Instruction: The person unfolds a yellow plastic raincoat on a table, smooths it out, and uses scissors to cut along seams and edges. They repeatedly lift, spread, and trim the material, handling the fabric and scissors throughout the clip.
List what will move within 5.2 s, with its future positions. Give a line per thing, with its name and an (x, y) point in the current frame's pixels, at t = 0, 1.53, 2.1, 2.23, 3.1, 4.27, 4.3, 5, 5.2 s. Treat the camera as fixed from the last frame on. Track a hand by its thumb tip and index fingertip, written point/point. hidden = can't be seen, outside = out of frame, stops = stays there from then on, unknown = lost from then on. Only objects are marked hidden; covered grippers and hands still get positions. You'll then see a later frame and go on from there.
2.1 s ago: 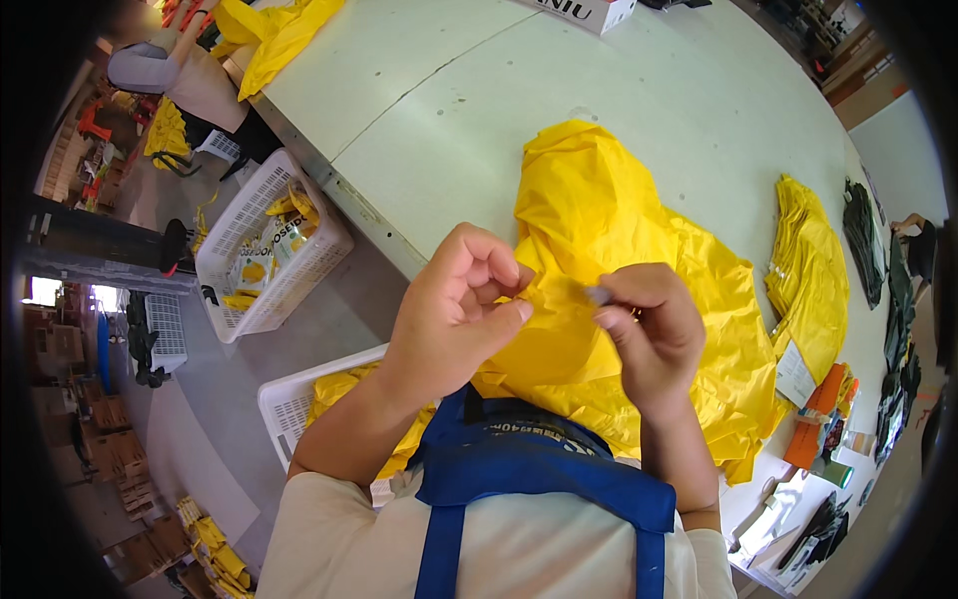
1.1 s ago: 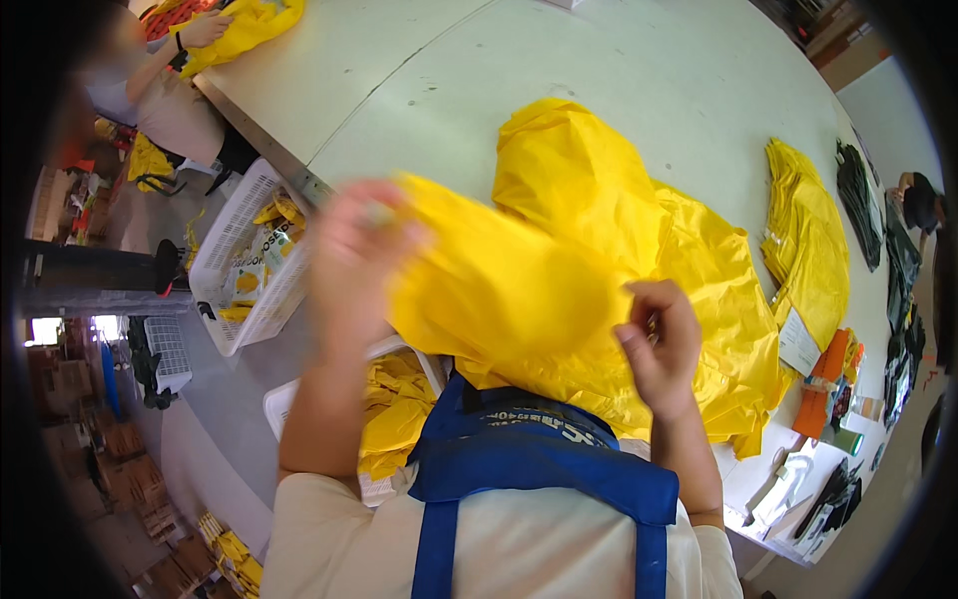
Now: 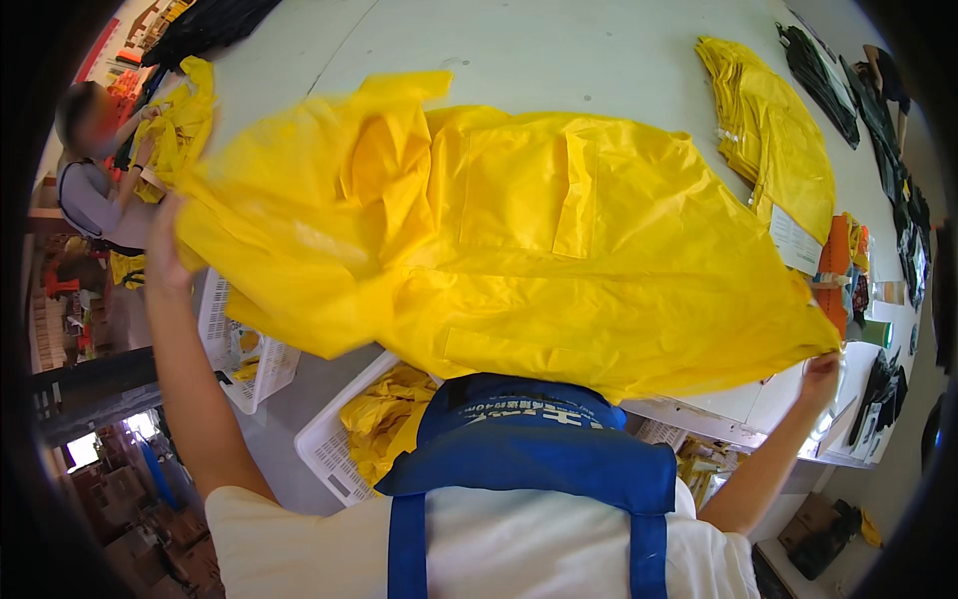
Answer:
yellow plastic raincoat: (501, 247) (503, 93) (355, 26) (523, 22) (560, 110) (518, 173) (539, 190) (516, 153) (511, 132)
left hand: (183, 192)/(206, 170) (215, 96)/(229, 94) unknown
right hand: (833, 354)/(830, 357) (898, 299)/(891, 281) unknown

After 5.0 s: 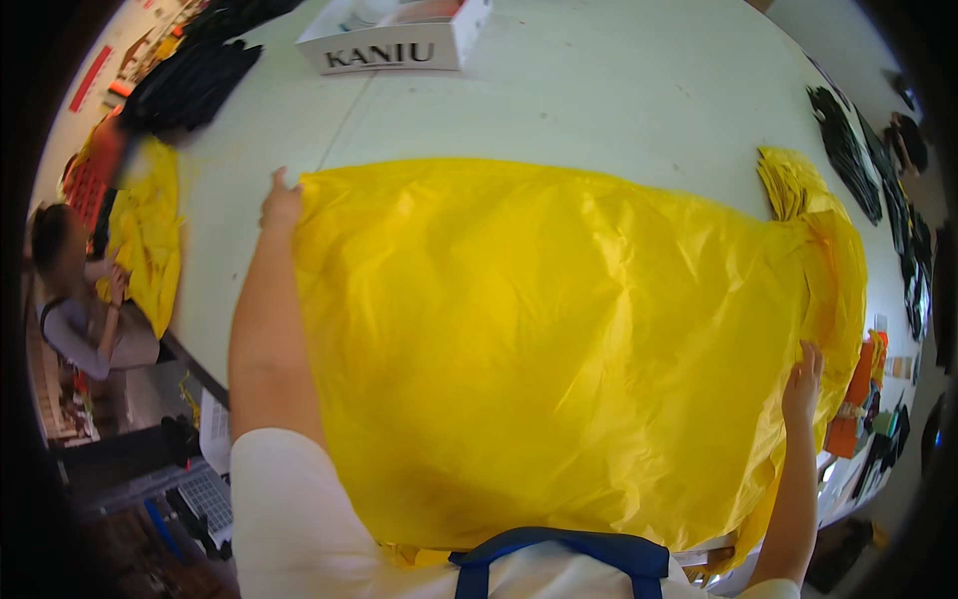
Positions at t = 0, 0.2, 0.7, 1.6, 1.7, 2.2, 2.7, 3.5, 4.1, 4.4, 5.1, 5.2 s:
yellow plastic raincoat: (561, 344) (558, 323) (557, 338) (537, 333) (539, 343) (602, 341) (654, 358) (675, 363) (675, 386) (661, 375) (674, 383) (684, 399)
left hand: (299, 188)/(281, 172) (269, 129)/(263, 119) (412, 340)/(390, 298) (232, 387)/(233, 391) (230, 388)/(217, 378) (331, 335)/(318, 303) (566, 442)/(575, 402) (559, 440)/(573, 402) (582, 454)/(594, 416) (686, 516)/(711, 491) (675, 516)/(700, 492) (677, 516)/(703, 493)
right hand: (801, 370)/(806, 341) (796, 311)/(802, 281) (729, 375)/(745, 351) (731, 374)/(752, 349) (726, 376)/(746, 350) (771, 385)/(797, 369) (820, 368)/(829, 339) (834, 383)/(845, 377) (765, 508)/(778, 503) (670, 570)/(665, 569) (758, 483)/(765, 477) (757, 500)/(762, 495)

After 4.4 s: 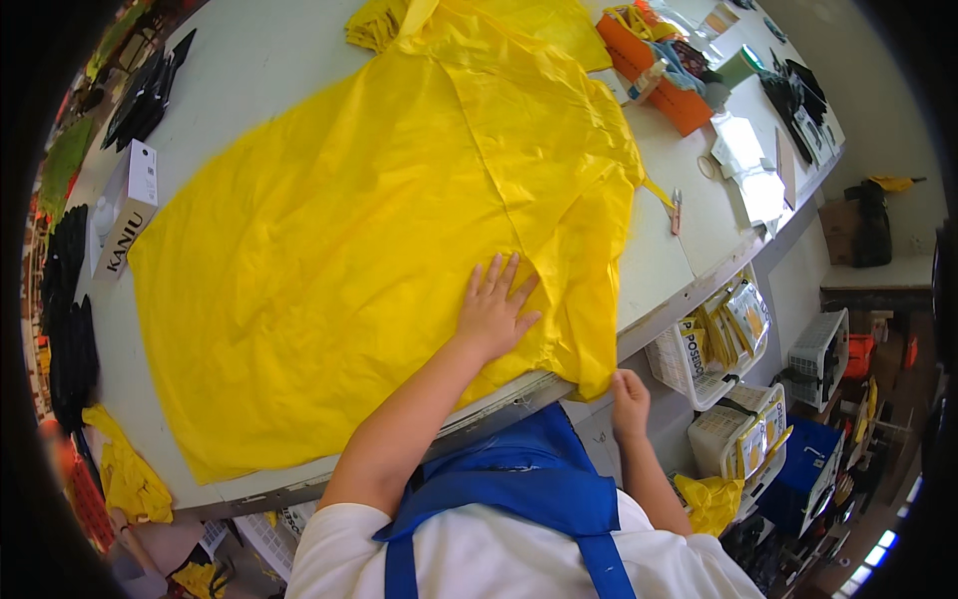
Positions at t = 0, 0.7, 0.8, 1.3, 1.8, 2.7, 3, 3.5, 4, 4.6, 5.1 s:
yellow plastic raincoat: (397, 240) (421, 232) (428, 236) (422, 250) (422, 273) (439, 223) (462, 208) (485, 193) (500, 184) (500, 190) (419, 252)
small metal thread snips: (675, 213) (675, 213) (675, 213) (675, 213) (675, 213) (675, 213) (675, 213) (692, 212) (636, 233) (674, 211) (695, 202)
left hand: (533, 319)/(533, 277) (530, 329)/(531, 288) (529, 327)/(530, 286) (587, 336)/(592, 297) (574, 317)/(578, 298) (469, 409)/(460, 397) (562, 309)/(561, 280) (619, 236)/(620, 217) (614, 223)/(617, 214) (572, 230)/(566, 196) (262, 363)/(239, 350)
right hand: (613, 378)/(611, 380) (623, 224)/(630, 212) (635, 238)/(639, 229) (594, 419)/(588, 399) (669, 349)/(668, 318) (631, 207)/(629, 202) (642, 204)/(643, 205) (691, 220)/(693, 210) (635, 236)/(639, 231) (672, 215)/(676, 208) (624, 203)/(616, 200)

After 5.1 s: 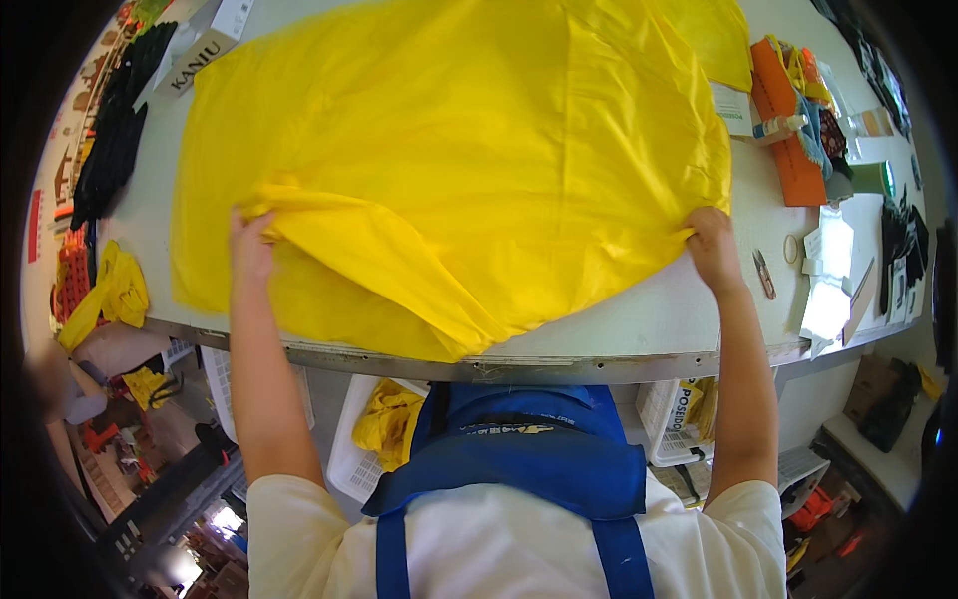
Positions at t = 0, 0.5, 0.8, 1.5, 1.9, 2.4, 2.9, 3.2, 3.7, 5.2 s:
yellow plastic raincoat: (457, 172) (388, 197) (339, 195) (253, 247) (278, 232) (294, 231) (287, 229) (277, 247) (255, 269) (334, 205)
left hand: (268, 213)/(255, 193) (226, 273)/(222, 255) (253, 286)/(240, 270) (303, 340)/(314, 325) (340, 337)/(348, 323) (340, 353)/(379, 351) (415, 428)/(408, 419) (333, 382)/(343, 320) (312, 416)/(275, 302) (257, 287)/(266, 285)
right hand: (693, 236)/(687, 228) (506, 326)/(495, 299) (445, 346)/(446, 319) (416, 304)/(367, 277) (513, 295)/(435, 263) (519, 302)/(467, 270) (447, 296)/(454, 268) (433, 289)/(406, 263) (419, 358)/(407, 278) (491, 296)/(478, 256)

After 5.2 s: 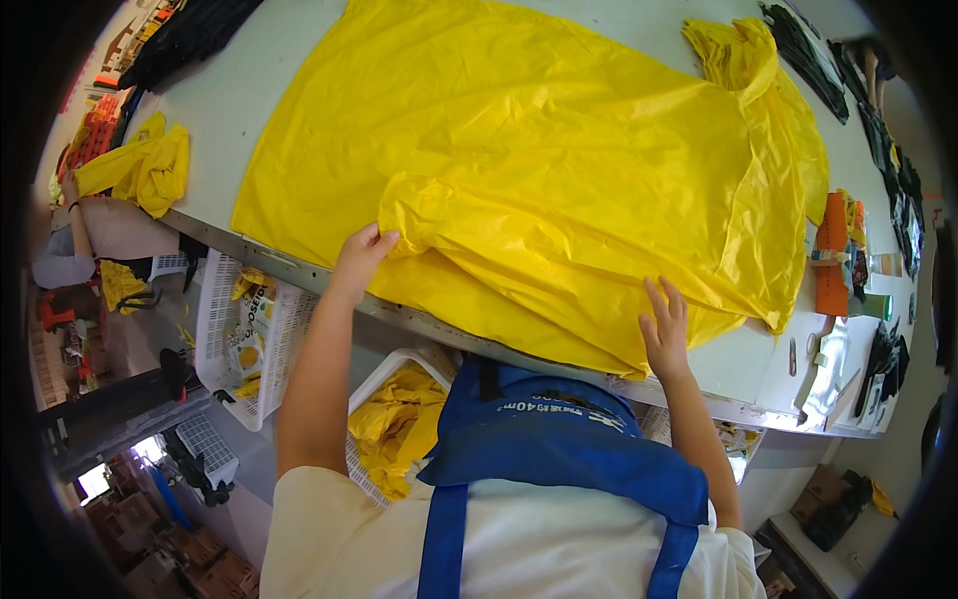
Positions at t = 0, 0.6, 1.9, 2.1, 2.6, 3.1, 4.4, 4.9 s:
yellow plastic raincoat: (531, 187) (505, 187) (555, 192) (546, 198) (507, 196) (507, 193) (625, 215) (638, 198)
left hand: (394, 229)/(398, 232) (290, 239)/(278, 246) (496, 191)/(491, 167) (495, 220)/(483, 209) (355, 191)/(348, 176) (528, 248)/(525, 205) (717, 211)/(726, 181) (696, 241)/(701, 224)
right hand: (644, 319)/(647, 284) (656, 372)/(654, 344) (717, 234)/(717, 232) (717, 247)/(718, 248) (719, 248)/(721, 246) (722, 250)/(725, 247) (826, 133)/(818, 120) (702, 221)/(711, 185)

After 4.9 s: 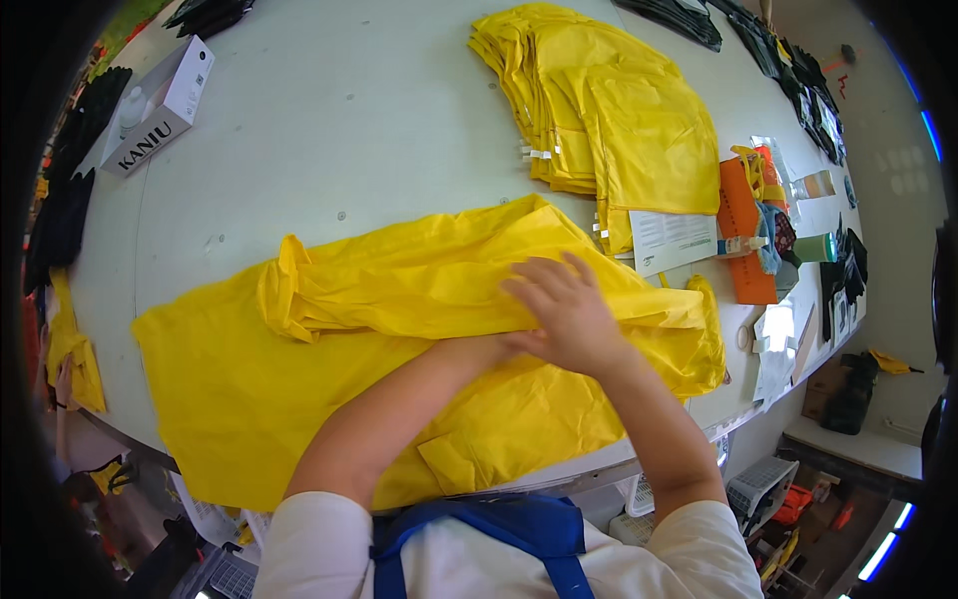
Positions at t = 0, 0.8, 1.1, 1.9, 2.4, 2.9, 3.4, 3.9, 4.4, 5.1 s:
yellow plastic raincoat: (434, 352) (449, 348) (441, 353) (472, 356) (458, 361) stops
small metal thread snips: hidden hidden hidden hidden (732, 378) (597, 319) (611, 289) (610, 328) (585, 333) (594, 337)
left hand: (542, 341)/(548, 307) (534, 313)/(522, 311) (528, 253)/(529, 237) (555, 304)/(541, 290) (558, 313)/(550, 284) (556, 327)/(550, 290) (560, 334)/(560, 301) (557, 329)/(551, 302) (556, 328)/(545, 310) (559, 330)/(546, 308)
right hand: (532, 333)/(530, 285) (569, 250)/(581, 233) (574, 259)/(571, 240) (587, 293)/(589, 268) (730, 383)/(733, 374) (572, 323)/(582, 313) (585, 303)/(582, 309) (602, 335)/(605, 312) (581, 347)/(593, 322) (581, 347)/(593, 330)

